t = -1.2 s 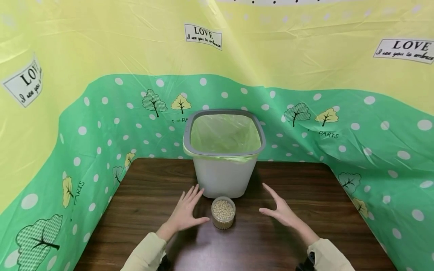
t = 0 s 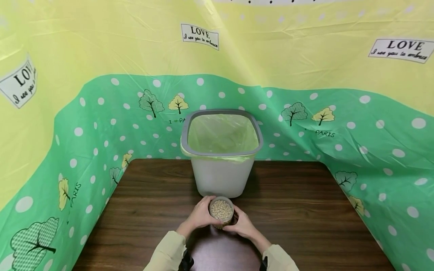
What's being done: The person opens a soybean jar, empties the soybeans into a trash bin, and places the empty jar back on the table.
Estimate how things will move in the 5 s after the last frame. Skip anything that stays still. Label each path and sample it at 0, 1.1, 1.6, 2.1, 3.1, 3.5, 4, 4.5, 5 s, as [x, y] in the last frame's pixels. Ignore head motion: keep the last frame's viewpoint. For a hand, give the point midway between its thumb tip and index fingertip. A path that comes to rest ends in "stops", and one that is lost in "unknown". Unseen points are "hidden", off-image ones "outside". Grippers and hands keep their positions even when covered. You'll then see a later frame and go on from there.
clear plastic jar: [222, 214] [223, 205] [227, 194] [230, 193] [232, 198] [234, 191] [234, 195] [233, 199] [234, 201]
round translucent jar lid: [221, 209] [221, 201] [223, 189] [226, 185] [228, 189] [230, 187] [230, 189] stops
left hand: [227, 211] [227, 202] [226, 191] [227, 186] [229, 190] stops
right hand: [230, 216] [230, 205] [233, 192] [236, 188] [237, 193] [239, 191] [239, 192] [240, 195] [240, 195]

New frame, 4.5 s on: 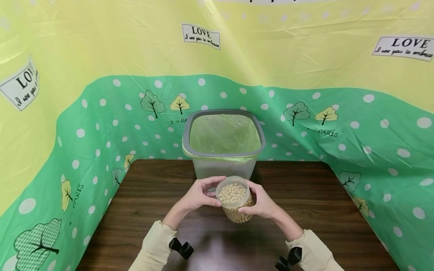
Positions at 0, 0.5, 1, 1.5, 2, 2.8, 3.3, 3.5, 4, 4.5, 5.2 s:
round translucent jar lid: [233, 192] [233, 192] [236, 189] [236, 186] [233, 188] [234, 193] [235, 192] [234, 196] [237, 194] [235, 195] [209, 184]
left hand: [231, 191] [233, 191] [232, 191] [232, 188] [234, 189] [233, 192] [235, 193] [234, 195] [236, 195] [236, 194] [211, 186]

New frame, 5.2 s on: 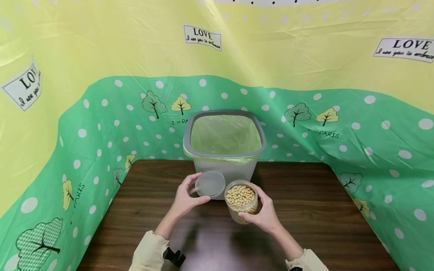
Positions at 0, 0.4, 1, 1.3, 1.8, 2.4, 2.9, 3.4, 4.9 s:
clear plastic jar: [241, 202] [246, 205] [247, 209] [249, 208] [253, 204] [261, 194] [264, 187] [272, 166] [272, 121]
round translucent jar lid: [210, 184] [184, 188] [181, 205] [183, 208] stops
left hand: [211, 186] [186, 191] [184, 205] [186, 210] [184, 212] [187, 158] [197, 142] stops
right hand: [249, 199] [253, 201] [255, 206] [257, 205] [261, 201] [271, 190] [274, 180] [286, 158] [279, 119]

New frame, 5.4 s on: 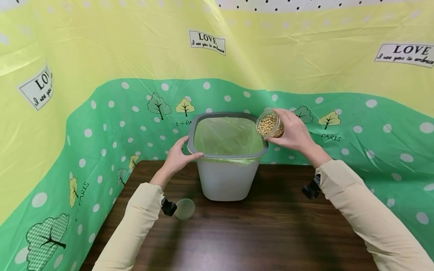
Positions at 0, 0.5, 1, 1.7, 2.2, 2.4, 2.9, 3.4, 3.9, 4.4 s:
clear plastic jar: [272, 124] [272, 124] [272, 123] [266, 123] [264, 121] [264, 121] [263, 120] stops
right hand: [276, 124] [276, 126] [276, 124] [270, 124] [269, 123] [268, 123] [266, 124] [266, 125] [266, 125] [262, 121]

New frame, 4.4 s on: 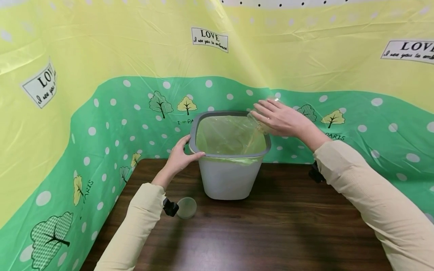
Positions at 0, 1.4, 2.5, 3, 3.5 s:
clear plastic jar: [266, 116] hidden [300, 148] [299, 189] [291, 201]

